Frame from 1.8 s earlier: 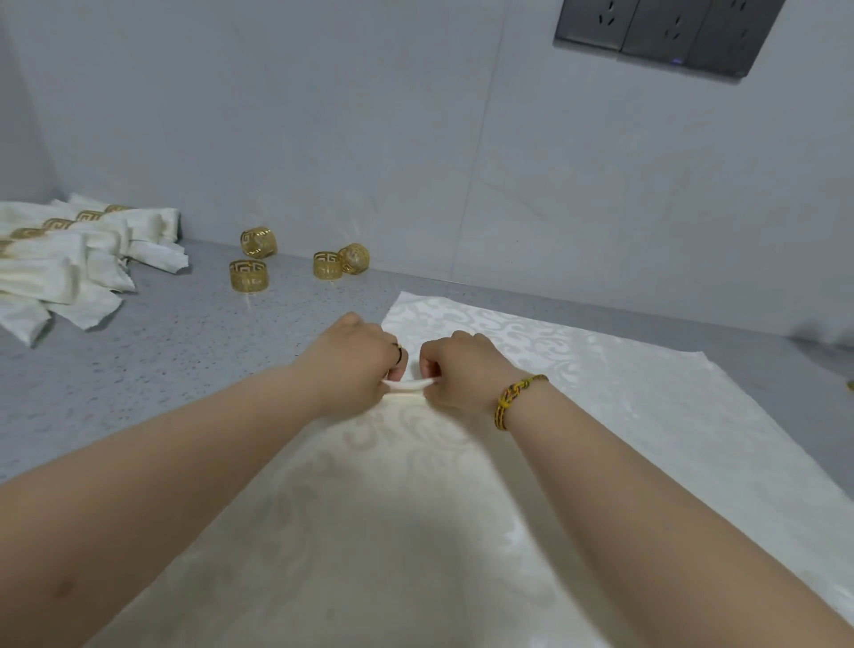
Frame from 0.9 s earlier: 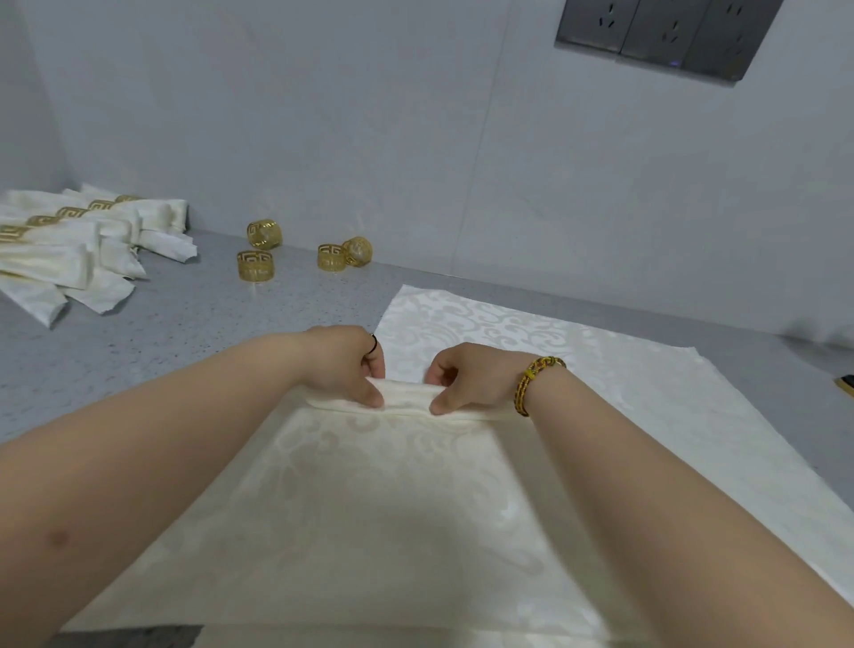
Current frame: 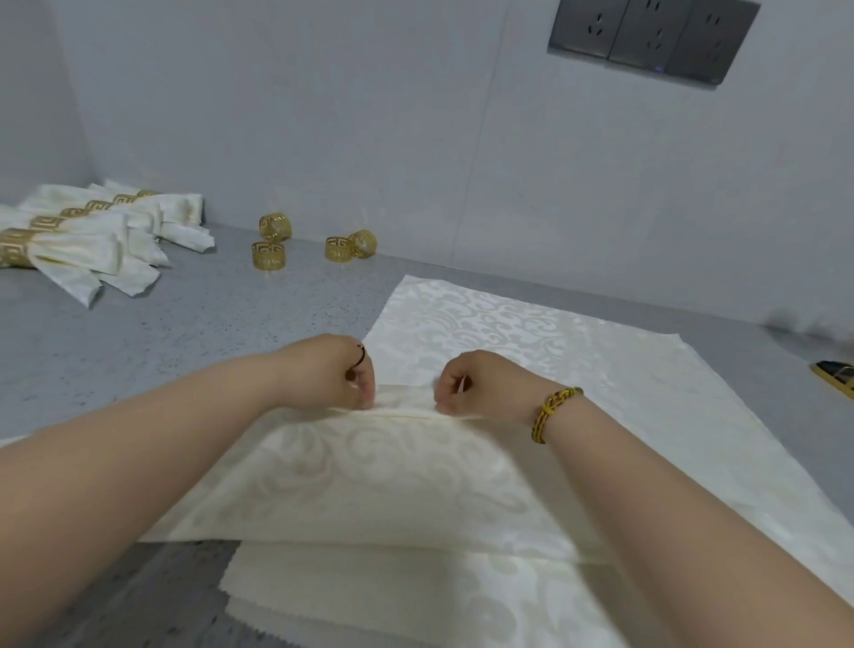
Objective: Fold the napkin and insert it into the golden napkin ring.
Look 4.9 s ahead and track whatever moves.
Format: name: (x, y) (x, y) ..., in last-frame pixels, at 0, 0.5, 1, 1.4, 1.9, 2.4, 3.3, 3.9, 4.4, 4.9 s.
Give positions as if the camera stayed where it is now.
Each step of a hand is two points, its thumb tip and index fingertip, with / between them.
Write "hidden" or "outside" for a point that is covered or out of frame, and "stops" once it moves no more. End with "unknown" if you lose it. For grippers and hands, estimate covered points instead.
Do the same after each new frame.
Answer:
cream patterned cloth napkin: (394, 461) (399, 457) (396, 480) (394, 471) (390, 500) (390, 491) (384, 531) (395, 523) (321, 534) (283, 538)
left hand: (379, 400)/(371, 401) (379, 387)/(375, 381) (369, 438)/(355, 444) (361, 432)/(359, 411) (341, 488)/(348, 485) (348, 476)/(348, 447) (369, 500)/(359, 507) (370, 530)/(365, 443) (321, 503)/(341, 423) (200, 531)/(138, 533)
right hand: (434, 403)/(438, 403) (447, 403)/(447, 402) (442, 444)/(452, 452) (446, 438)/(443, 432) (452, 492)/(439, 478) (450, 490)/(451, 474) (425, 491)/(422, 460) (617, 519)/(634, 482) (333, 515)/(313, 514) (307, 526)/(284, 492)

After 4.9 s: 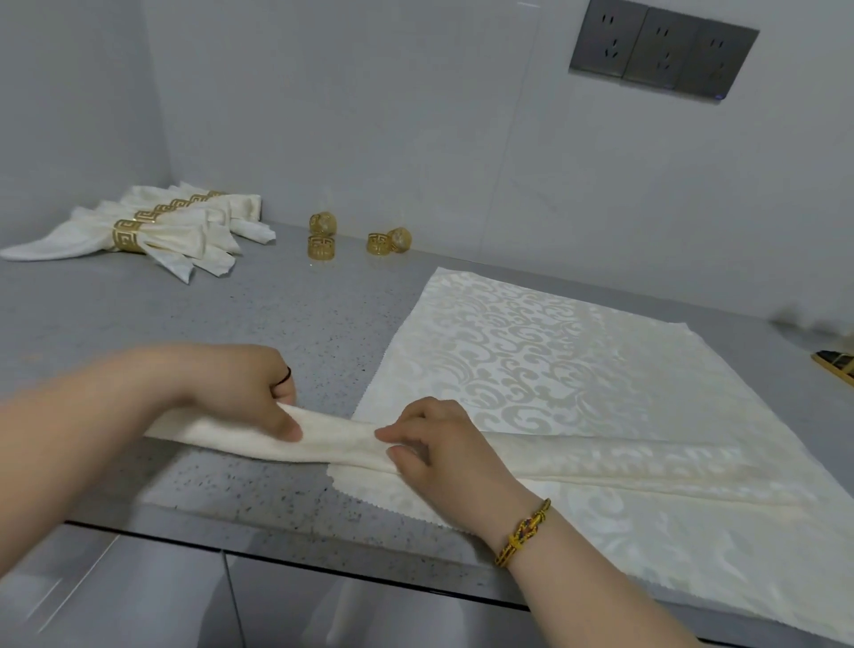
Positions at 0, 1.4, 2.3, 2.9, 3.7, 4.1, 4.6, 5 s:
cream patterned cloth napkin: (367, 444) (521, 467) (504, 465) (532, 466) (538, 463) (527, 444) (434, 437) (411, 458)
left hand: (307, 435)/(270, 427) (484, 453)/(474, 446) (459, 481)/(432, 431) (495, 484)/(500, 485) (498, 474)/(499, 467) (512, 465)/(520, 397) (474, 476)/(444, 369) (416, 368)/(443, 371)
right hand: (385, 434)/(364, 413) (624, 478)/(655, 502) (544, 517)/(522, 516) (556, 456)/(539, 419) (628, 382)/(618, 389) (557, 402)/(535, 410) (500, 462)/(464, 435) (506, 475)/(465, 455)

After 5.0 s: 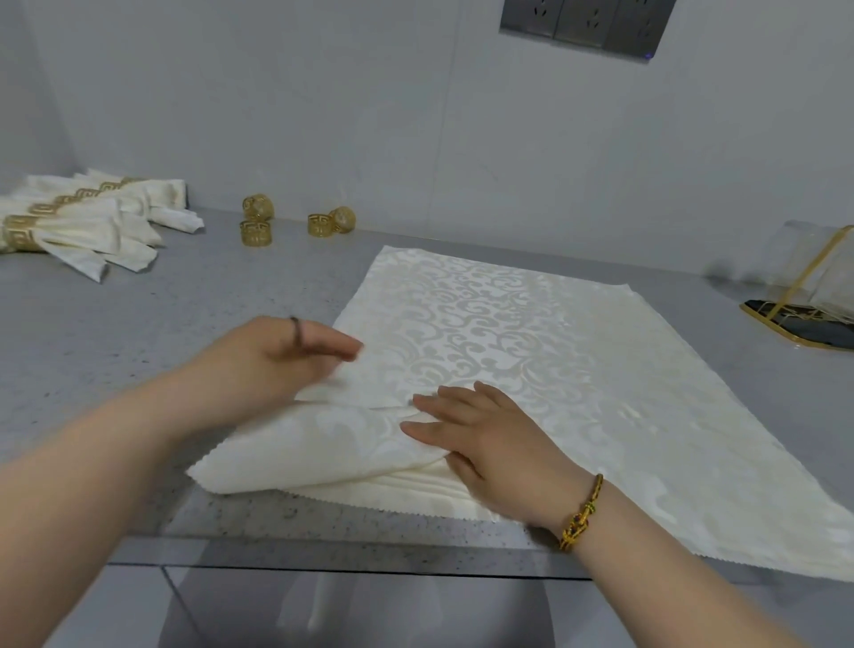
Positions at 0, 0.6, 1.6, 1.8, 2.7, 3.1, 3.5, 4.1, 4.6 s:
cream patterned cloth napkin: (354, 444) (423, 447) (394, 448) (387, 441) (395, 454) (386, 448) (393, 449) (393, 423) (405, 418)
left hand: (346, 352)/(371, 353) (409, 452)/(404, 456) (376, 433)/(378, 414) (350, 414)/(373, 401) (421, 461)/(377, 447) (394, 451)/(374, 436) (425, 449)/(404, 422) (418, 400)/(415, 366) (431, 401)/(422, 379)
right hand: (450, 450)/(410, 434) (484, 453)/(506, 453) (454, 430)/(426, 422) (458, 415)/(432, 382) (424, 489)/(419, 425) (423, 446)/(414, 426) (411, 457)/(414, 446) (412, 412)/(407, 408) (416, 405)/(408, 390)

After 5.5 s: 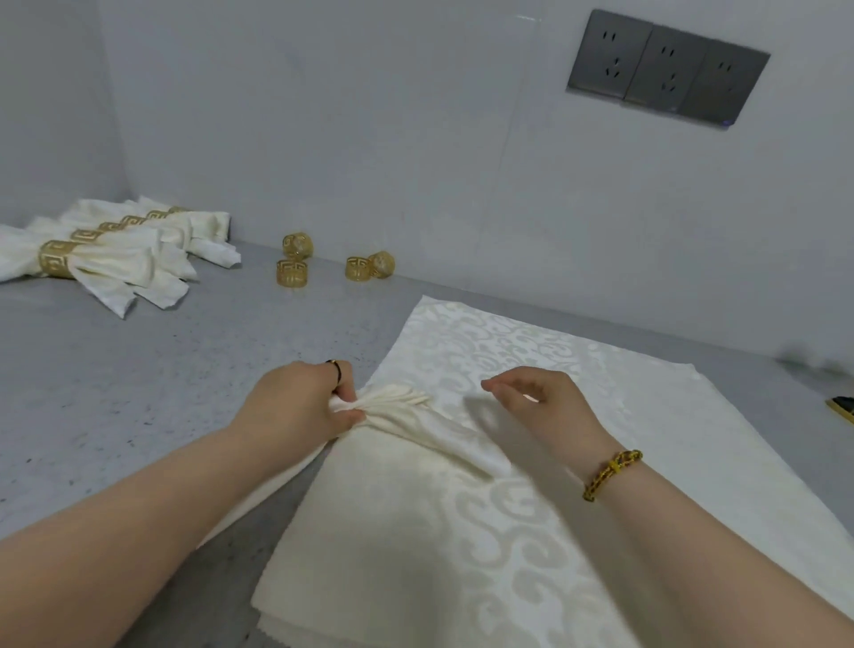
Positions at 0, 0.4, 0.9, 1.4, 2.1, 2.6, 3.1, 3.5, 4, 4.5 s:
cream patterned cloth napkin: (363, 415) (333, 380) (326, 377) (318, 373) (351, 397) (357, 393) (396, 414) (402, 426) (415, 444) (424, 453)
golden napkin ring: (359, 269) (359, 269) (350, 268) (363, 275) (493, 433) (494, 404) (478, 408) (476, 426) (472, 433) (467, 446)
left hand: (375, 398)/(350, 395) (335, 372)/(317, 368) unknown
right hand: (484, 384)/(475, 393) (402, 296)/(400, 283) (357, 271)/(349, 255) (375, 269)/(370, 282) (476, 428)/(476, 378) (484, 424)/(512, 374) (472, 428)/(502, 380) (484, 410)/(490, 415) (468, 430)/(467, 429) (476, 438)/(464, 443)

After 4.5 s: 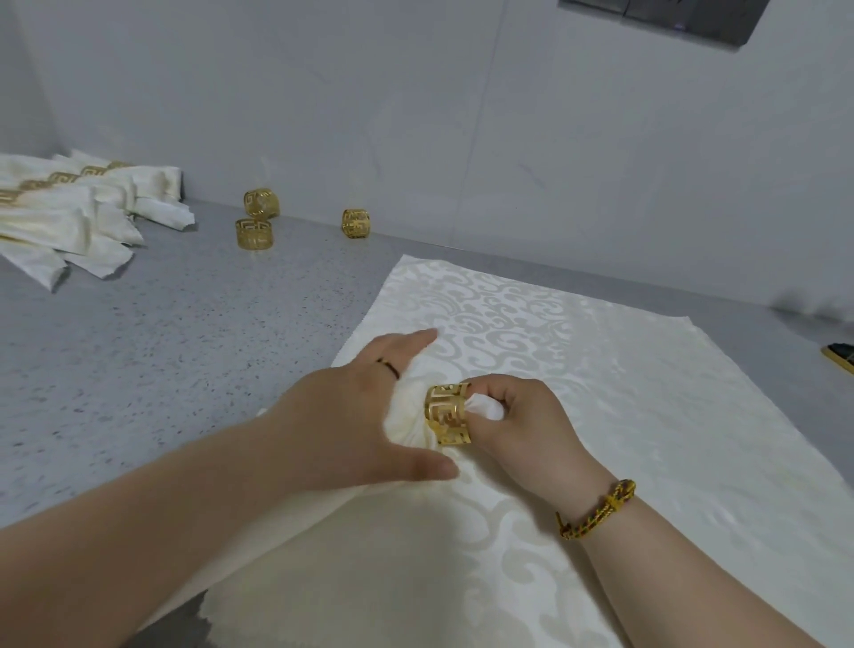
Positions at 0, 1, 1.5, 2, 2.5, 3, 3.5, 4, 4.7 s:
cream patterned cloth napkin: (400, 425) (405, 416) (418, 429) (424, 423) (432, 430) (430, 434) (419, 443) (410, 443) (371, 450)
golden napkin ring: (448, 414) (424, 397) (433, 410) (421, 409) (431, 424) (423, 430) (419, 433) (398, 432) (408, 434)
left hand: (467, 476)/(458, 330) (460, 413)/(438, 385) (454, 412)/(431, 401) (443, 421)/(426, 386) (454, 438)/(445, 400) (445, 449)/(439, 409) (456, 453)/(446, 392) (439, 450)/(441, 379) (317, 371)/(310, 406)
right hand: (458, 405)/(446, 410) (460, 404)/(469, 398) (437, 398)/(449, 407) (467, 364)/(467, 369) (463, 398)/(481, 369) (514, 368)/(530, 395) (463, 393)/(463, 408) (463, 392)/(469, 406) (387, 456)/(395, 401)

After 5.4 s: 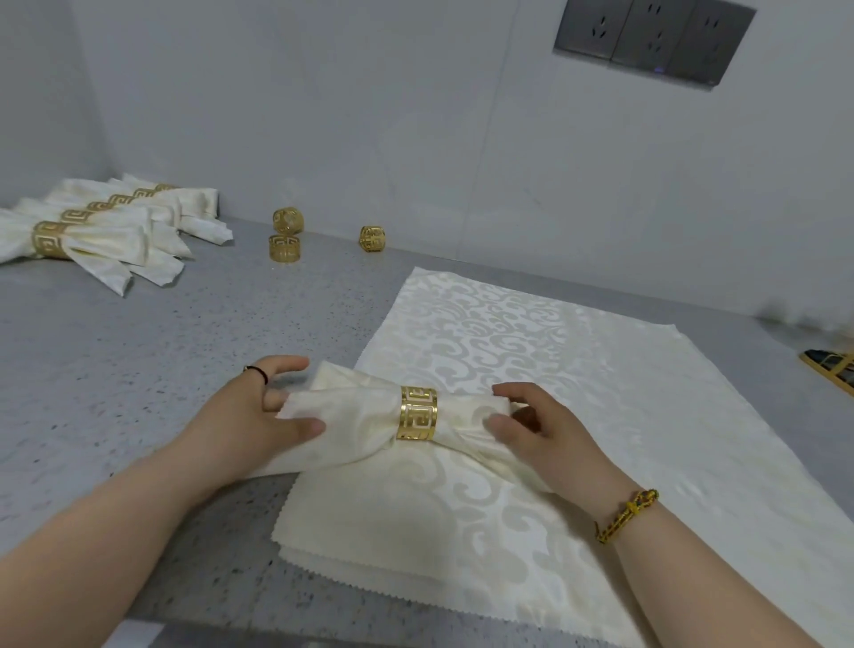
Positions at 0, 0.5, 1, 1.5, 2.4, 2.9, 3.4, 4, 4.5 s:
cream patterned cloth napkin: (404, 421) (407, 423) (398, 413) (396, 399) (181, 341) outside (2, 252) outside outside
golden napkin ring: (418, 413) (417, 416) (409, 404) (401, 387) (183, 333) outside (3, 250) outside outside
left hand: (326, 417)/(317, 360) (330, 457)/(324, 366) (328, 401)/(331, 354) (424, 390)/(406, 359) (178, 391)/(198, 307) outside/(6, 263) (4, 254)/(11, 219) (91, 269)/(93, 269) (351, 517)/(361, 481)
right hand: (482, 414)/(483, 390) (473, 440)/(480, 406) (465, 402)/(477, 372) (480, 419)/(478, 425) (250, 330)/(244, 325) (52, 268)/(78, 259) (66, 254)/(95, 238) (146, 293)/(152, 284) (388, 439)/(391, 426)

